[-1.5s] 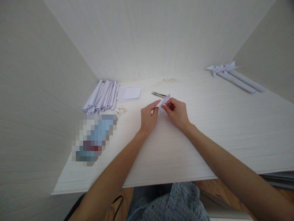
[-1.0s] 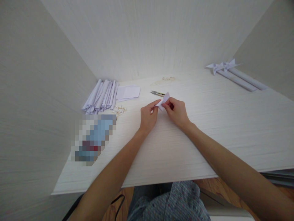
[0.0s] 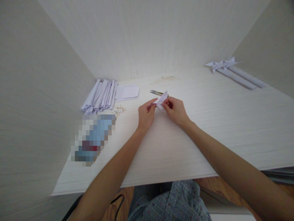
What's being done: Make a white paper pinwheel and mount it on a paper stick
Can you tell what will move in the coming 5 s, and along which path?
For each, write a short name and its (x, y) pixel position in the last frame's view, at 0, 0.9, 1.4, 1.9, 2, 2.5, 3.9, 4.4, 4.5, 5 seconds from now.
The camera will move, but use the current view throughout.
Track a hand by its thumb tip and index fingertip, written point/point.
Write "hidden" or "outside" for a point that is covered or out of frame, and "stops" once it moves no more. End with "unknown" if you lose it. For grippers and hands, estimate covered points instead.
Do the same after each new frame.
left hand: (155, 103)/(159, 98) (155, 102)/(156, 99) (160, 106)/(158, 98) (159, 107)/(157, 99) (158, 107)/(157, 99) (156, 107)/(156, 100) (161, 107)/(158, 100) (159, 104)/(153, 98) stops
right hand: (162, 104)/(163, 107) (162, 103)/(161, 105) (162, 104)/(163, 105) (158, 107)/(159, 105) (157, 106)/(158, 106) (157, 106)/(158, 107) (158, 106)/(159, 105) (162, 102)/(164, 91) (161, 103)/(164, 92) (156, 110)/(162, 91)

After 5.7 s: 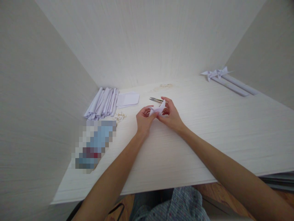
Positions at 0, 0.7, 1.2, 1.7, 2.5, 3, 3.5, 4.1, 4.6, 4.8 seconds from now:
left hand: (159, 112)/(154, 107) (159, 113)/(152, 105) (159, 114)/(153, 105) (160, 114)/(152, 104) (160, 113)/(151, 104) (160, 113)/(150, 103) (156, 112)/(147, 103) (156, 111)/(145, 102) (162, 114)/(149, 101) (158, 112)/(148, 101)
right hand: (155, 115)/(160, 99) (159, 113)/(163, 101) (159, 112)/(164, 102) (159, 112)/(164, 102) (160, 113)/(165, 102) (159, 113)/(165, 101) (156, 117)/(155, 104) (156, 116)/(159, 99) (159, 113)/(158, 108) (160, 109)/(160, 108)

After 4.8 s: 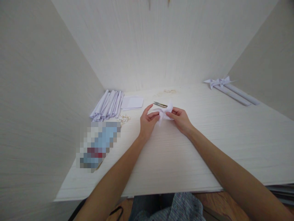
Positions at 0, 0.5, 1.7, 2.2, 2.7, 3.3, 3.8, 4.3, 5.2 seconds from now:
white paper pinwheel: (164, 114) (166, 111) (166, 113) (165, 113) (165, 114) (164, 114) (164, 115) (165, 115) (173, 108)
left hand: (162, 117)/(153, 105) (161, 115)/(156, 110) (164, 119)/(165, 112) (164, 119)/(161, 111) (160, 121)/(165, 113) (161, 122)/(165, 115) (161, 121)/(164, 115) (162, 121)/(164, 113) (154, 116)/(156, 111)
right hand: (165, 114)/(164, 112) (164, 115)/(165, 110) (165, 113)/(165, 110) (166, 112)/(165, 110) (161, 120)/(161, 115) (160, 122)/(163, 119) (160, 122)/(161, 118) (160, 121)/(160, 118) (171, 108)/(173, 108)

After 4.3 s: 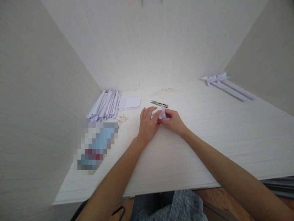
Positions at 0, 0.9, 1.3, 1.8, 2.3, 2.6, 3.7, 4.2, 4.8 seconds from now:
white paper pinwheel: (163, 114) (170, 106) (172, 105) (169, 106) (169, 107) (171, 106) (173, 109) (173, 109) (171, 110)
rolled white paper stick: hidden hidden hidden hidden (106, 100) (133, 111) (156, 140) stops
left hand: (159, 120)/(161, 112) (152, 115)/(153, 110) (146, 101)/(147, 99) (106, 102)/(108, 102) (111, 100)/(111, 98) (138, 108)/(137, 101) (166, 124)/(167, 118) stops
right hand: (158, 120)/(157, 117) (168, 107)/(170, 106) (170, 106)/(172, 106) (168, 106)/(169, 106) (168, 107)/(169, 106) (171, 106)/(173, 107) (173, 108)/(172, 107) (173, 107)/(172, 107) (171, 109)/(170, 108)

